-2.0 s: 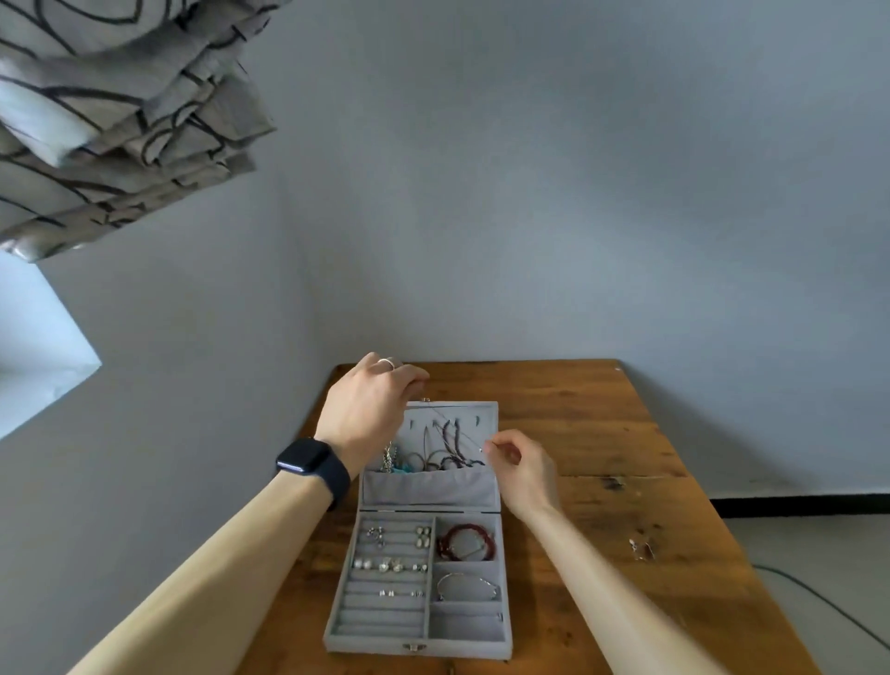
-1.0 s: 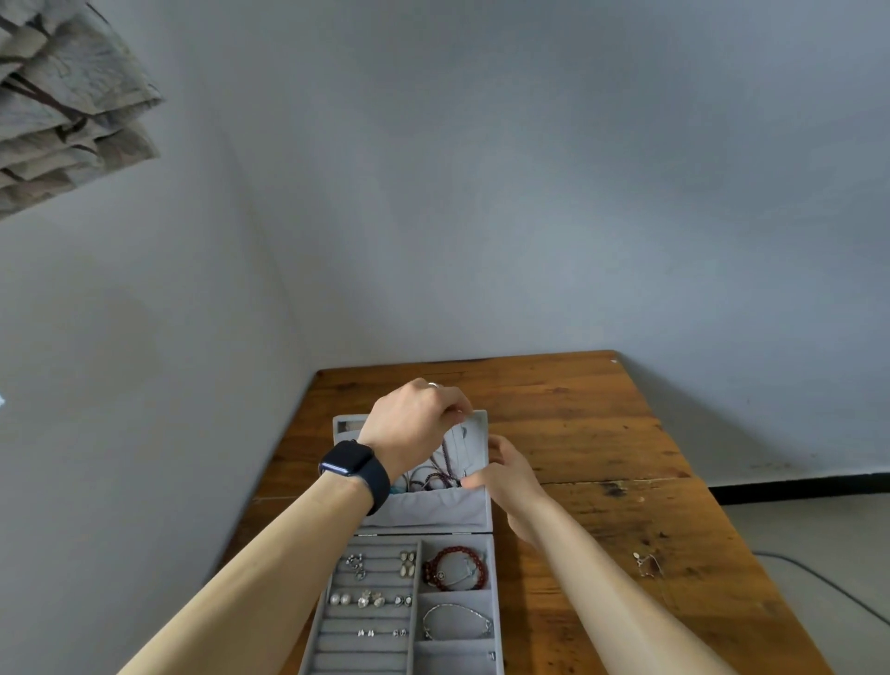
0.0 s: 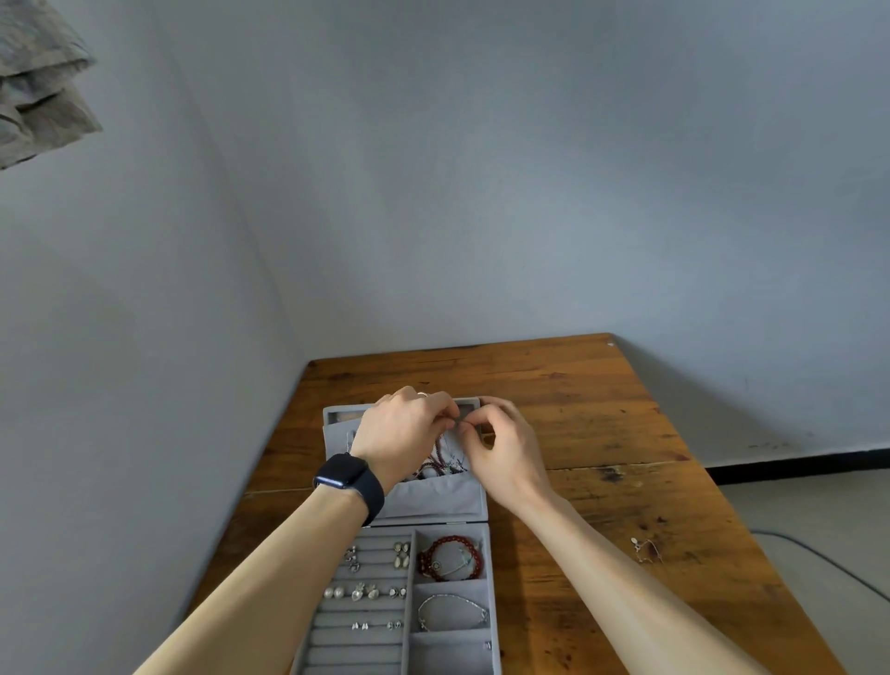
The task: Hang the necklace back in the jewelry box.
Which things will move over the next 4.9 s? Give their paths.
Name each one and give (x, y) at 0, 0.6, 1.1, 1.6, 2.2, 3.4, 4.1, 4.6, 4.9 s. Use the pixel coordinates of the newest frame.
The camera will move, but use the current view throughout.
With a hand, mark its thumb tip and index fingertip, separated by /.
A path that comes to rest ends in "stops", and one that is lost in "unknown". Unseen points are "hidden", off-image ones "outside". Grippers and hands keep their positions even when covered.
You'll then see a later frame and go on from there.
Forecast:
long thin pendant necklace: (648, 557) (648, 557) (648, 557) (648, 557) (648, 557) (648, 557) (648, 585) (644, 595) (654, 633)
left hand: (448, 408)/(454, 403) (443, 404)/(438, 407) (440, 425)/(441, 401) (437, 412)/(443, 379) (450, 453)/(446, 393) outside/(610, 640) outside outside outside
right hand: (463, 428)/(462, 429) (464, 419)/(474, 418) (472, 440)/(468, 432) (464, 451)/(469, 421) (539, 502)/(535, 461) outside outside outside outside

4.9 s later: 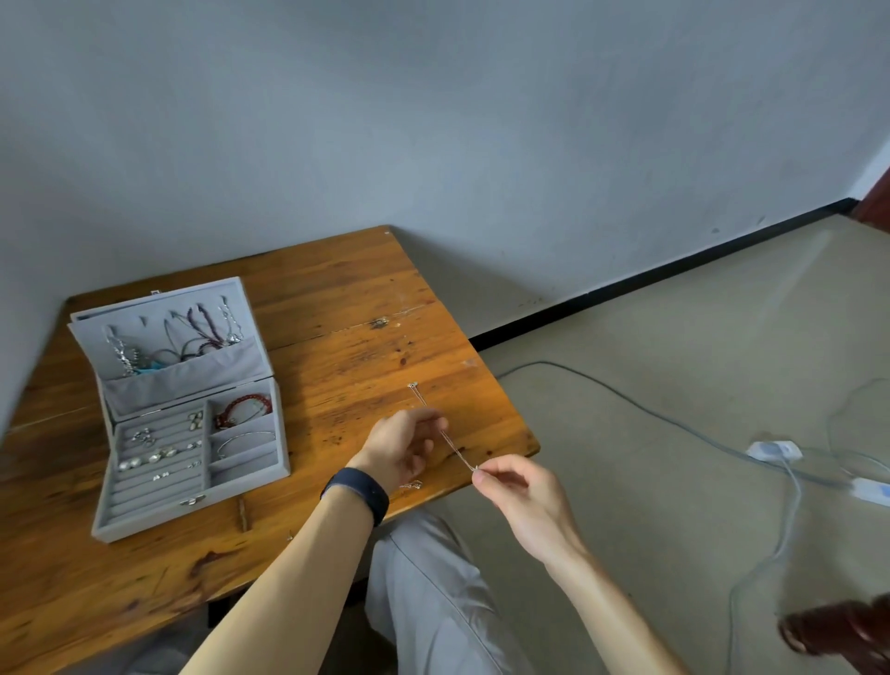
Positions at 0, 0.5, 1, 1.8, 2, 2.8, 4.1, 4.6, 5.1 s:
long thin pendant necklace: (444, 436) (435, 458) (411, 453) (397, 417) (407, 379) (378, 303) (357, 285) stops
left hand: (436, 415)/(443, 419) (367, 378)/(392, 396) (333, 409)/(331, 414) (297, 382)/(314, 394) (307, 340)/(323, 355) (311, 293)/(315, 301) (326, 300)/(319, 286) (344, 398)/(338, 359) (365, 506)/(342, 454)
right hand: (474, 476)/(475, 471) (495, 510)/(495, 514) (485, 510)/(483, 510) (477, 445)/(470, 433) (484, 395)/(475, 384) (433, 279)/(428, 276) (411, 290)/(407, 279) (414, 406)/(404, 386) (421, 502)/(416, 480)

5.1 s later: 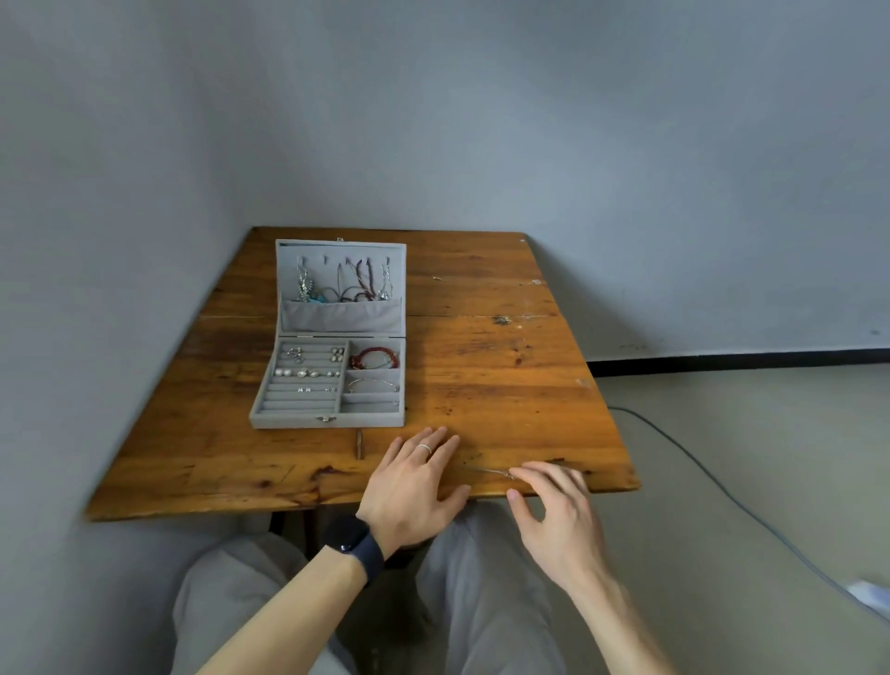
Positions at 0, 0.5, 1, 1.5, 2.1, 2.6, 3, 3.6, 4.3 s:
thin chain bracelet: (484, 470) (490, 482) (523, 475) (510, 414) (533, 317) (507, 284) (520, 300) stops
left hand: (468, 480)/(455, 428) (469, 490)/(457, 435) (512, 462)/(511, 466) (492, 412)/(494, 413) (491, 328)/(490, 303) (498, 309)/(491, 288) (496, 312)/(490, 290) (517, 303)/(510, 284) (499, 317)/(496, 290)
right hand: (515, 497)/(515, 475) (525, 498)/(522, 492) (524, 453)/(521, 452) (526, 411)/(521, 419) (539, 299)/(533, 306) (515, 269)/(510, 275) (541, 292)/(535, 297) (553, 288)/(547, 294) (546, 321)/(547, 310)

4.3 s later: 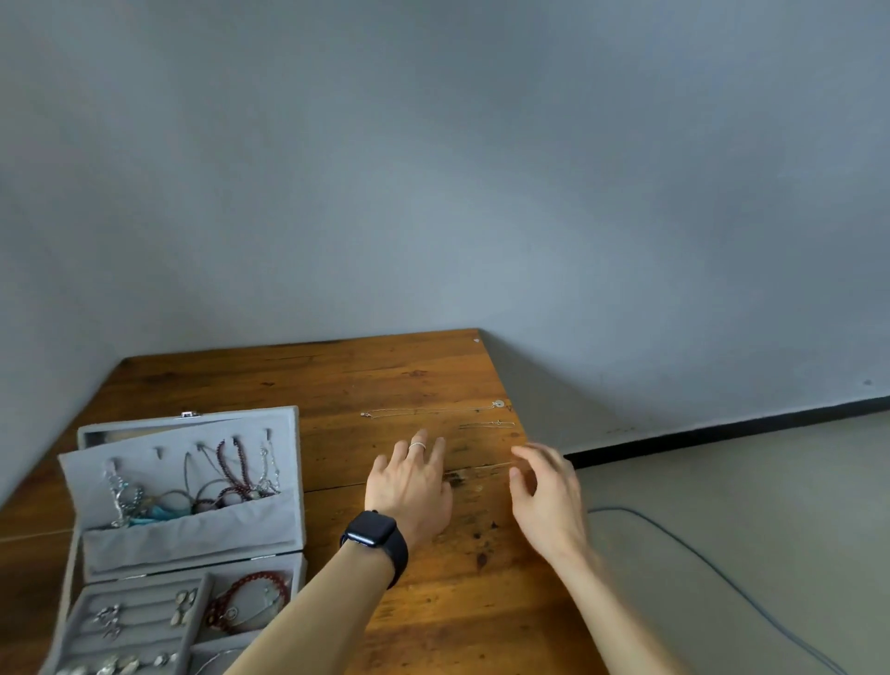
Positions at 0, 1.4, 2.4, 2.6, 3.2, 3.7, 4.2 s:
small silver earring: hidden hidden outside outside (395, 639) (464, 508) (501, 438)
small silver earring: hidden outside outside outside outside (516, 462) (509, 438)
left hand: (446, 475)/(439, 429) outside outside outside (396, 618)/(395, 600) (482, 440)/(476, 438) (498, 434)/(495, 432)
right hand: (514, 471)/(513, 451) outside outside outside outside (523, 467)/(516, 465) (517, 438)/(513, 432)

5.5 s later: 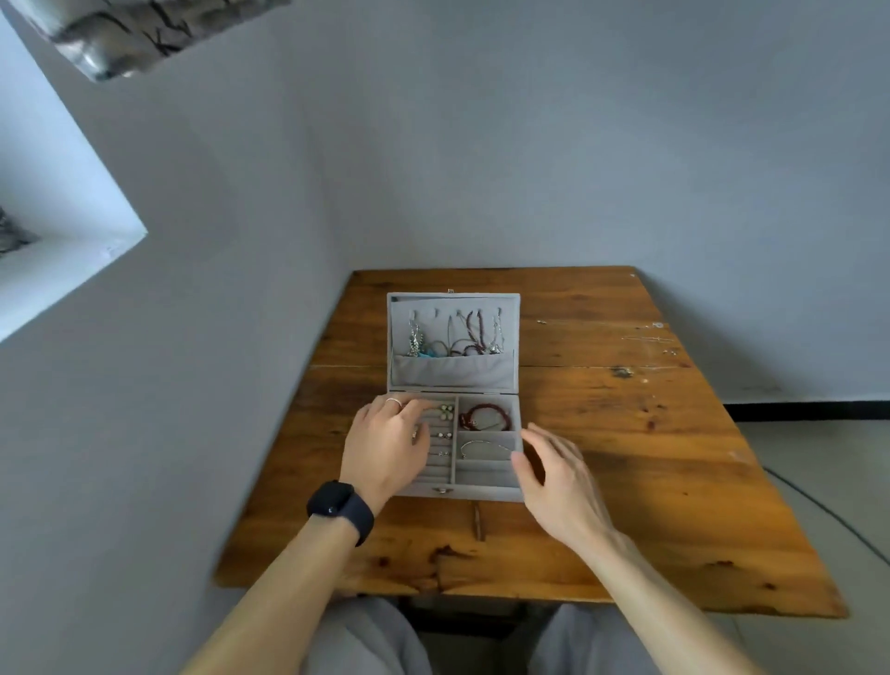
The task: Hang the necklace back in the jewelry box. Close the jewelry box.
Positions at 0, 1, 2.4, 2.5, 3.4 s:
gray jewelry box: (453, 398) (444, 396) (454, 444) stops
left hand: (421, 423)/(428, 401) (389, 332)/(377, 288) (386, 489)/(420, 421) (401, 506)/(420, 428) (428, 457)/(417, 420)
right hand: (516, 454)/(519, 426) (511, 444)/(514, 411) (503, 470)/(530, 435) (502, 473)/(530, 437) (456, 512)/(530, 440)

